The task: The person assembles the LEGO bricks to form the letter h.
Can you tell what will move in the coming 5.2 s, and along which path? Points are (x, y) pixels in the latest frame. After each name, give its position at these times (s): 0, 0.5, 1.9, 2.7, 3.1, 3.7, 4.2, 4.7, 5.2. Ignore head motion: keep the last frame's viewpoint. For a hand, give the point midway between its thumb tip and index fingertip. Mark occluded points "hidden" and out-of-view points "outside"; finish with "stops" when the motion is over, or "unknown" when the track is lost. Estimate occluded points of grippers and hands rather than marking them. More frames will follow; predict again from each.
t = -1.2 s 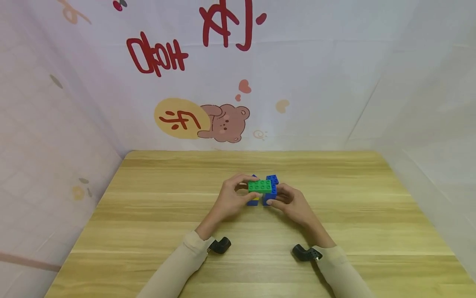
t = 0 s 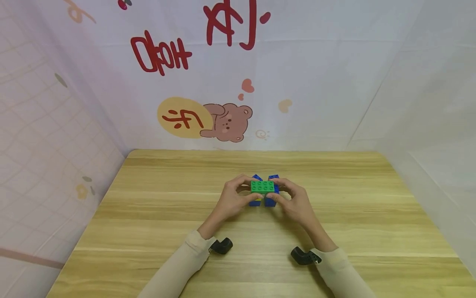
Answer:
right hand: (270, 189) (269, 189) (271, 190) (284, 181) (281, 180) (275, 182) (276, 181) (278, 181) (280, 178)

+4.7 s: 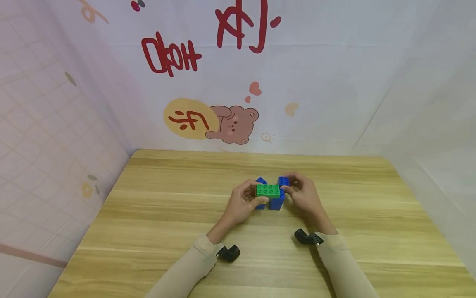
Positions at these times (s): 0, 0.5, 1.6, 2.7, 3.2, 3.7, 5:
square blue LEGO brick: (283, 182) (285, 180) (284, 174) (273, 178) (270, 180) (266, 182) (264, 184)
right hand: (283, 184) (285, 181) (284, 174) (272, 178) (267, 180) (263, 181) (263, 185)

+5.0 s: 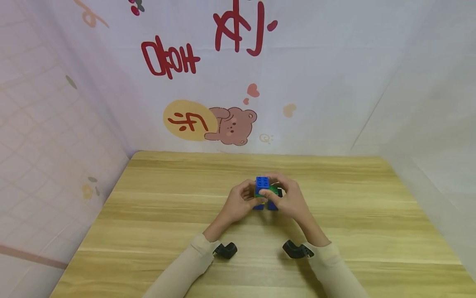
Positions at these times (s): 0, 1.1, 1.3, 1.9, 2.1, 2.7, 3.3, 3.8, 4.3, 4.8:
long green LEGO brick: (272, 190) (280, 189) (283, 188) (286, 187) (287, 187) (286, 187) (282, 187) (276, 188) (269, 189) (269, 190)
yellow and blue LEGO stack: (258, 206) (267, 201) (269, 201) (272, 199) (272, 199) (273, 199) (269, 200) (263, 201) (257, 203) (258, 202)
blue LEGO stack: (273, 204) (281, 202) (284, 201) (287, 200) (287, 200) (288, 200) (284, 201) (278, 202) (271, 204) (272, 204)
square blue LEGO brick: (262, 185) (270, 183) (273, 182) (277, 181) (277, 181) (277, 181) (272, 182) (266, 183) (259, 185) (259, 187)
square blue LEGO brick: (258, 183) (258, 183) (258, 183) (260, 183) (259, 182) (257, 183) (252, 176) (251, 172) (253, 166) (262, 169)
left hand: (266, 195) (250, 182) (255, 182) (262, 183) (261, 183) (258, 183) (252, 176) (251, 171) (253, 164) (261, 168)
right hand: (261, 185) (271, 188) (273, 188) (277, 187) (277, 187) (277, 187) (272, 187) (265, 187) (259, 189) (259, 190)

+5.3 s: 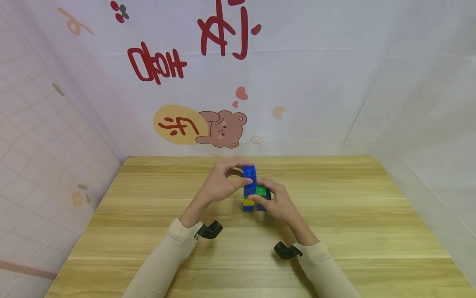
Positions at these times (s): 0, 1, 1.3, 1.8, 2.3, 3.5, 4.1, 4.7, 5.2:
long green LEGO brick: (260, 191) (260, 191) (260, 191) (259, 190) (258, 191) (254, 189) (251, 188) stops
square blue LEGO brick: (250, 190) (250, 190) (251, 190) (251, 188) (251, 189) (247, 183) (244, 179) stops
square blue LEGO brick: (250, 174) (250, 177) (251, 176) (251, 176) (251, 176) (247, 168) (244, 164) (242, 166) (243, 170)
left hand: (253, 175) (253, 177) (252, 176) (250, 187) (250, 195) (243, 190) (241, 189) (241, 191) (240, 194)
right hand: (248, 191) (249, 191) (249, 191) (256, 190) (261, 194) (261, 191) (258, 191) (258, 193) (257, 196)

